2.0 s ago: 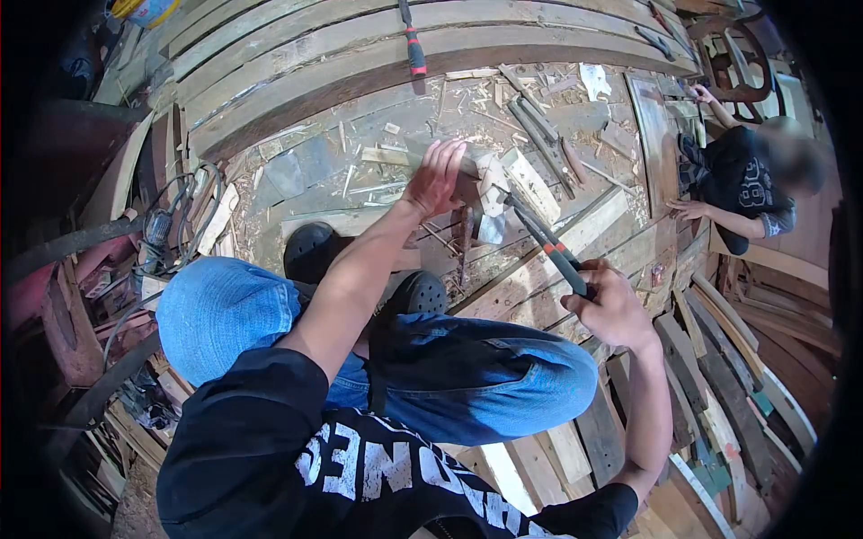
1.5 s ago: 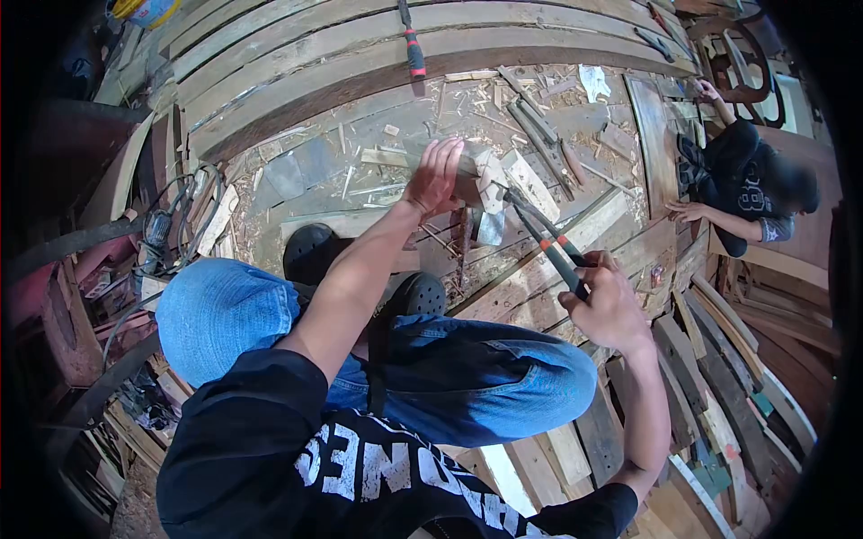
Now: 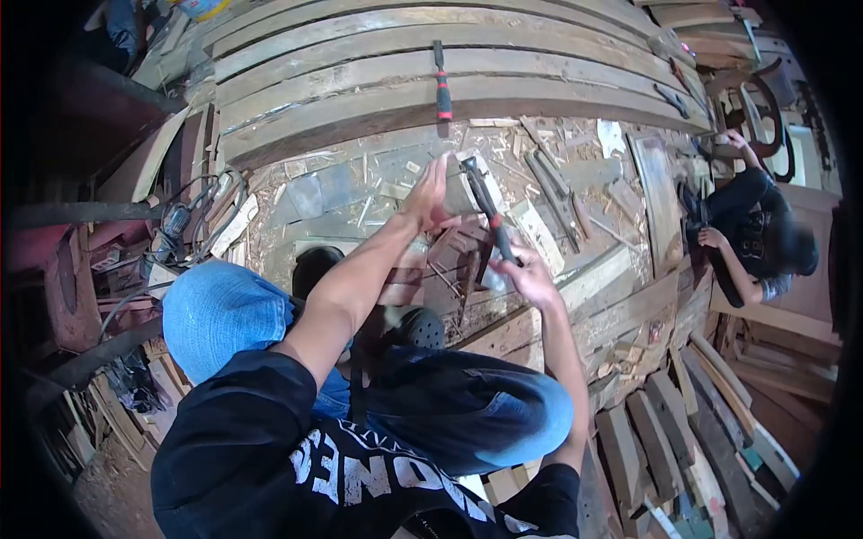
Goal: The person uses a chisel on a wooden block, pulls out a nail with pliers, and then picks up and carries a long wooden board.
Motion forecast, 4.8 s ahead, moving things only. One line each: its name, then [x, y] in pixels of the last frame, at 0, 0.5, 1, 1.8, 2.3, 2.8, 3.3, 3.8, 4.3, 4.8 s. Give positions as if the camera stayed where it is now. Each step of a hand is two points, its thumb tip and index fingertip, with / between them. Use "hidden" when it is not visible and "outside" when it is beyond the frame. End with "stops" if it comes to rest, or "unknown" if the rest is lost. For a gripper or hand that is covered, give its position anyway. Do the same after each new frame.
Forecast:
black pincer pliers with orange bands: [489, 212] [521, 250] [531, 241] [535, 232] [531, 230] [529, 228] [529, 232] [505, 254] [503, 259] [517, 252]
pale wooden block with a nail: [456, 189] [460, 193] [463, 198] [461, 201] stops
left hand: [462, 219]/[446, 152] [461, 218]/[452, 160] [459, 229]/[455, 163] [458, 228]/[455, 166] [457, 228]/[454, 167] stops
right hand: [496, 266]/[489, 254] [541, 314]/[536, 298] [558, 298]/[570, 294] [559, 306]/[579, 283] [551, 287]/[581, 276] [544, 292]/[574, 273] [557, 317]/[568, 276] [555, 294]/[560, 266] [558, 289]/[573, 270] [577, 251]/[573, 236]

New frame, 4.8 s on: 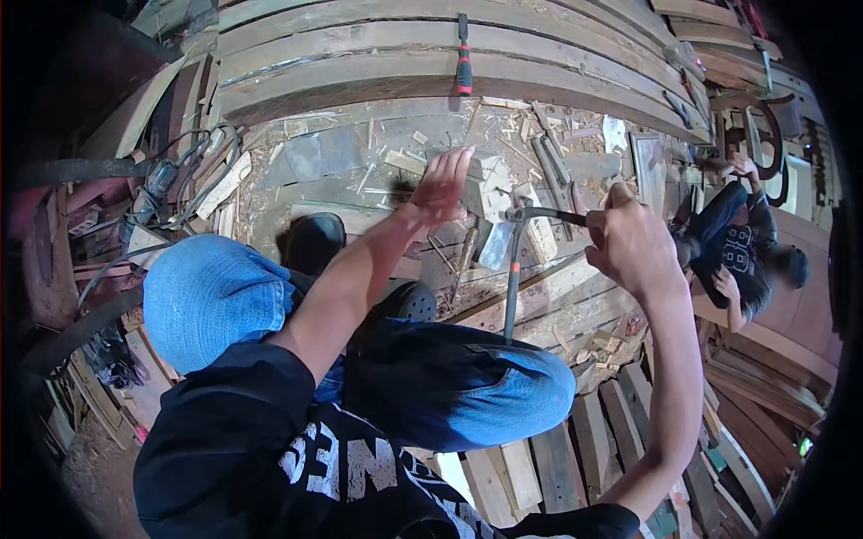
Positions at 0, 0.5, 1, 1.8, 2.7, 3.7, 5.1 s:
black pincer pliers with orange bands: [542, 240] [531, 248] [530, 251] [531, 258] [526, 268] [519, 273] [510, 276]
right hand: [600, 247]/[598, 232] [593, 269]/[596, 262] [586, 285]/[591, 272] [573, 300]/[582, 289] [540, 312]/[570, 276] [547, 307]/[556, 300] [535, 320]/[515, 286]

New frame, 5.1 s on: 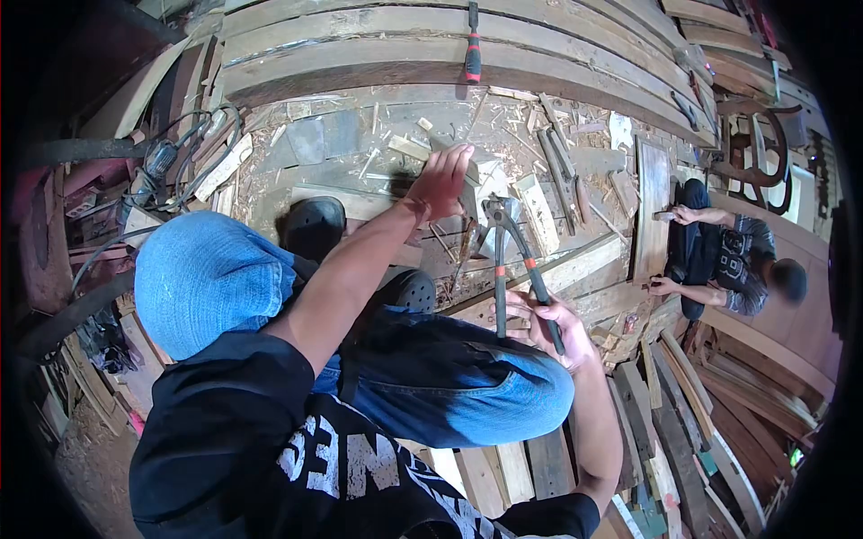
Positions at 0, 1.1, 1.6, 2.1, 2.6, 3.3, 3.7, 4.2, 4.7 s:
black pincer pliers with orange bands: [515, 265] [528, 269] [536, 270] [540, 268] [542, 268] [537, 279] [536, 277] [540, 282] [545, 279]
left hand: [463, 204]/[471, 148] [470, 201]/[486, 154] [473, 195]/[486, 154] [469, 201]/[486, 156] [473, 191]/[487, 156] [490, 250]/[498, 164] [495, 220]/[506, 177] [493, 220]/[519, 188] [480, 236]/[521, 190]
right hand: [539, 312]/[519, 276] [560, 312]/[529, 281] [567, 311]/[534, 285] [567, 308]/[536, 293] [568, 310]/[537, 300] [550, 319]/[531, 295] [546, 327]/[528, 297] [548, 338]/[566, 288] [567, 335]/[575, 271]

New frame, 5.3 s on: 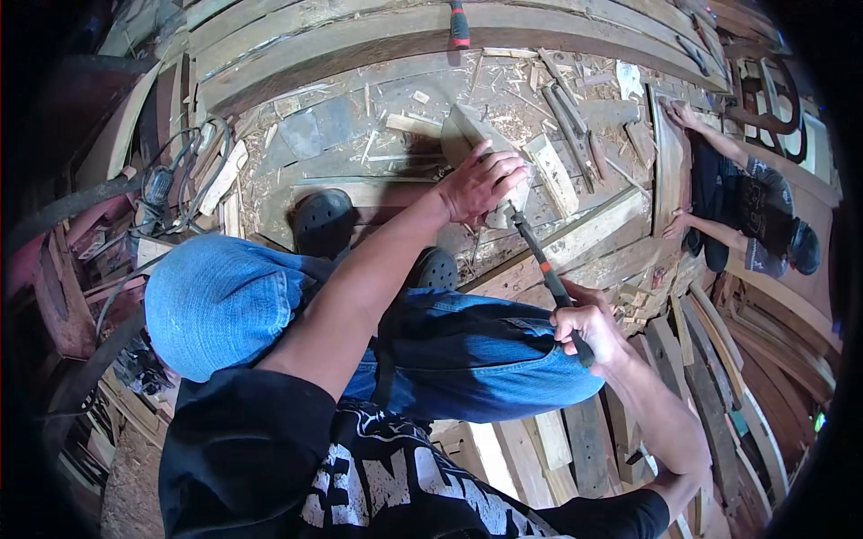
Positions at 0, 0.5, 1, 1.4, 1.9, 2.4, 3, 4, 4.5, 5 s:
black pincer pliers with orange bands: [547, 271] [548, 269] [555, 261] [559, 263] [528, 278] [519, 300] [510, 294] [509, 296] [548, 285] [534, 270]
pale wooden block with a nail: [484, 162] [490, 167] [494, 163] [516, 170] [521, 172] [532, 179] [529, 182] [533, 189] [559, 193] [540, 179]
left hand: [504, 191]/[527, 172] [500, 203]/[524, 170] [489, 205]/[527, 162] [516, 226]/[542, 173] [524, 209]/[527, 182] [510, 215]/[520, 200] [506, 221]/[517, 208] [506, 223]/[520, 207] [509, 189]/[508, 123] [362, 55]/[428, 102]
right hand: [558, 331]/[550, 286] [555, 331]/[582, 266] [577, 328]/[589, 251] [569, 329]/[591, 274] [521, 325]/[508, 301] [507, 336]/[499, 314] [493, 343]/[493, 323] [494, 347]/[510, 314] [536, 325]/[526, 299] [524, 319]/[517, 281]

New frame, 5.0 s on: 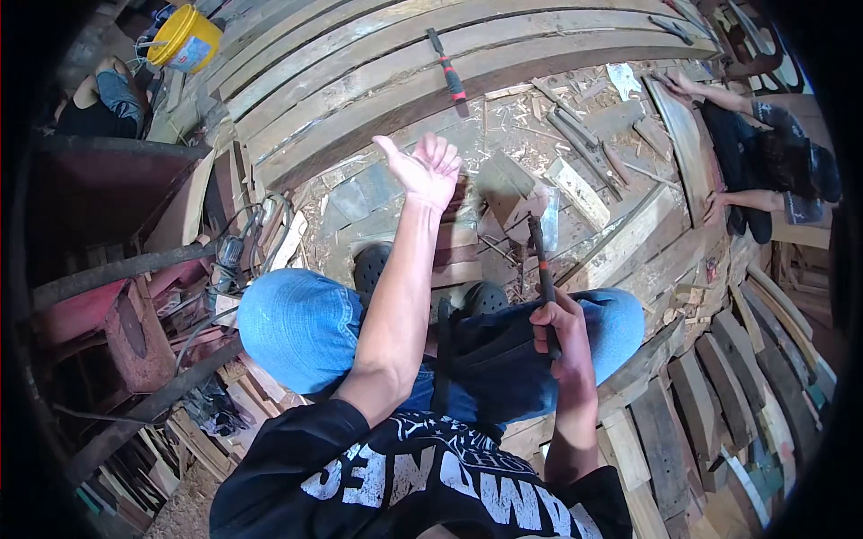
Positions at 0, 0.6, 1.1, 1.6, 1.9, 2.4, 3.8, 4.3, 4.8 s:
black pincer pliers with orange bands: [543, 269] [534, 269] [532, 263] [529, 258] [540, 249] [575, 225] [558, 266] [592, 294] [584, 301]
pale wooden block with a nail: [511, 193] [511, 193] [511, 193] [511, 193] [513, 185] [524, 186] [571, 206] [528, 176] [521, 176]
left hand: [370, 131]/[423, 155] [359, 142]/[455, 94] [387, 138]/[431, 133] [446, 127]/[500, 126] [519, 178]/[517, 151] [522, 214]/[498, 142] [534, 222]/[542, 158] [499, 173]/[480, 122] [489, 168]/[483, 114]
right hand: [539, 312]/[534, 284] [528, 312]/[527, 280] [524, 307]/[521, 281] [514, 300]/[522, 274] [533, 288]/[540, 263] [572, 257]/[569, 237] [553, 277]/[539, 261] [571, 292]/[574, 294] [565, 303]/[575, 305]

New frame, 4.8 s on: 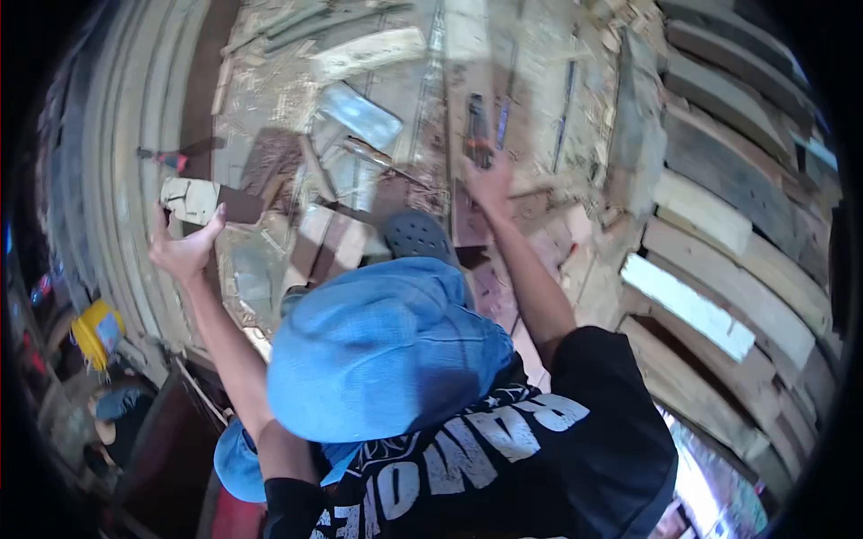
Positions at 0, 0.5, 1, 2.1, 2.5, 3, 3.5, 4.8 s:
black pincer pliers with orange bands: [479, 137] [480, 146] [482, 152] [464, 155] [462, 163] [450, 160] hidden hidden
pale wooden block with a nail: [209, 203] [300, 158] [287, 180] [288, 189] [224, 189] [240, 247] [241, 270] hidden
left hand: [217, 206]/[163, 199] [309, 182]/[262, 127] [360, 192]/[330, 139] [320, 199]/[304, 162] [261, 198]/[236, 182] [264, 243]/[245, 236] [290, 206]/[292, 205] [96, 502]/[101, 451]
right hand: [466, 159]/[484, 145] [472, 169]/[492, 162] [473, 170]/[501, 154] [455, 173]/[484, 156] [457, 174]/[481, 153] [396, 176]/[408, 157] [333, 245]/[319, 227] [250, 241]/[248, 233]

